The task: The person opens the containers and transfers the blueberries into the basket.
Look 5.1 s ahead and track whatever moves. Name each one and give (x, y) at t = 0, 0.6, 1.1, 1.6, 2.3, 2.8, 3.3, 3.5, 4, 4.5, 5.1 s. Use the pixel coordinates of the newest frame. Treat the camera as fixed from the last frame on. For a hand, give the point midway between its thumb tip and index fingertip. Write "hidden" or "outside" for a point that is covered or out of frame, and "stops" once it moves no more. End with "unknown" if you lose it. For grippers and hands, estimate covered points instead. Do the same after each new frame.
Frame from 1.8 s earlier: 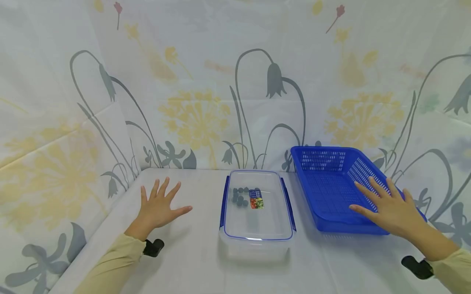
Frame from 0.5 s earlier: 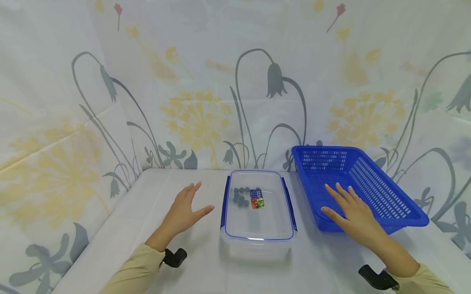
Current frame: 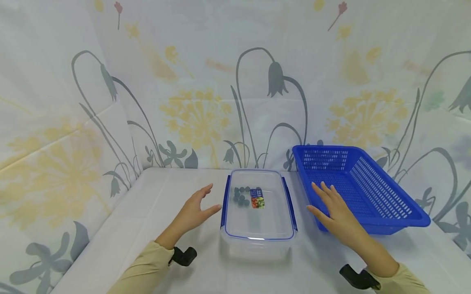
left hand: (219, 194) (226, 198) (228, 199) (227, 199) (224, 208) (230, 205) (230, 209) (230, 209) (229, 212) (228, 219) (229, 215)
right hand: (311, 195) (290, 202) (285, 209) (286, 210) (290, 204) (292, 202) (289, 201) (292, 203) (292, 210) (287, 224) (288, 219)

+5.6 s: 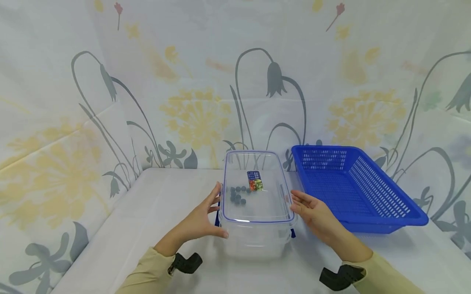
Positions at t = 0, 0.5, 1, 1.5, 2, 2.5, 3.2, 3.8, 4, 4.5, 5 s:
clear plastic lid with blue rim and label: (255, 186) (235, 176) (206, 172) (180, 173) (166, 187) (166, 204) (170, 212) stops
left hand: (227, 203) (206, 192) (175, 190) (144, 194) (128, 209) (133, 225) (137, 232) (160, 208) (177, 205) (214, 200) (228, 207)
right hand: (292, 197) (270, 192) (237, 190) (210, 190) (193, 205) (190, 223) (192, 226) (200, 204) (207, 200) (227, 192) (244, 186)

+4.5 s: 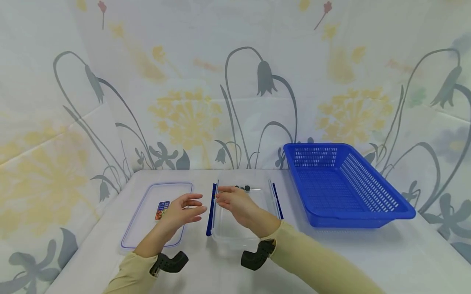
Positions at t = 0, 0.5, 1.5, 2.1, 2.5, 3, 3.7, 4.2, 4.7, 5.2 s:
clear plastic container with blue latches: (246, 214) (246, 214) (254, 216) stops
dark blueberry: (237, 201) (237, 201) (237, 201) (237, 201) (237, 201) (245, 206) (250, 180) (277, 164) (302, 161) (319, 166)
left hand: (206, 201) (220, 207) (228, 210) stops
right hand: (220, 192) (237, 186) (245, 181) (248, 200) (247, 204) (249, 208) (253, 183) (280, 166) (304, 163) (320, 168)

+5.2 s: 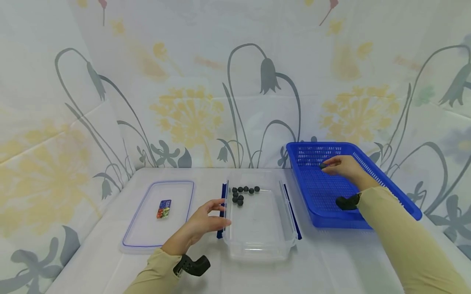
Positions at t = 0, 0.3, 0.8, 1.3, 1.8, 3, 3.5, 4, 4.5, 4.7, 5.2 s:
dark blueberry: (323, 166) (324, 169) (312, 190) hidden hidden hidden hidden hidden hidden hidden hidden
right hand: (323, 167) (326, 172) (330, 166) (319, 161) (298, 160) (261, 169) (255, 178) (259, 188) (261, 191) (260, 193) (259, 198)

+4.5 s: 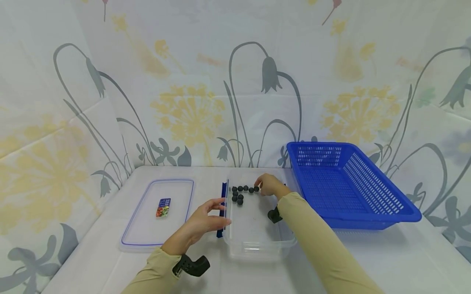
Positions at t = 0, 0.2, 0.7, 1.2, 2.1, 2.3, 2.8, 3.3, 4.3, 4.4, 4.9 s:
dark blueberry: (257, 189) (257, 189) (256, 196) (246, 181) (288, 163) (302, 163) (324, 163) (331, 169) (331, 181) (314, 194) (314, 194)
right hand: (261, 190) (260, 192) (259, 197) (248, 183) (289, 165) (302, 165) (323, 165) (330, 171) (334, 177) (335, 176) (328, 164)

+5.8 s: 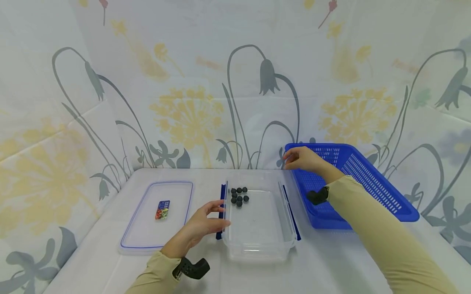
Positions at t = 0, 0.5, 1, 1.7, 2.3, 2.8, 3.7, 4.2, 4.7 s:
dark blueberry: (246, 198) (246, 198) (246, 198) (246, 198) (246, 199) (246, 198) (275, 171) (304, 169) (326, 174)
right hand: (285, 165) (266, 169) (251, 180) (250, 195) (250, 201) (249, 199) (276, 172) (305, 169) (327, 175)

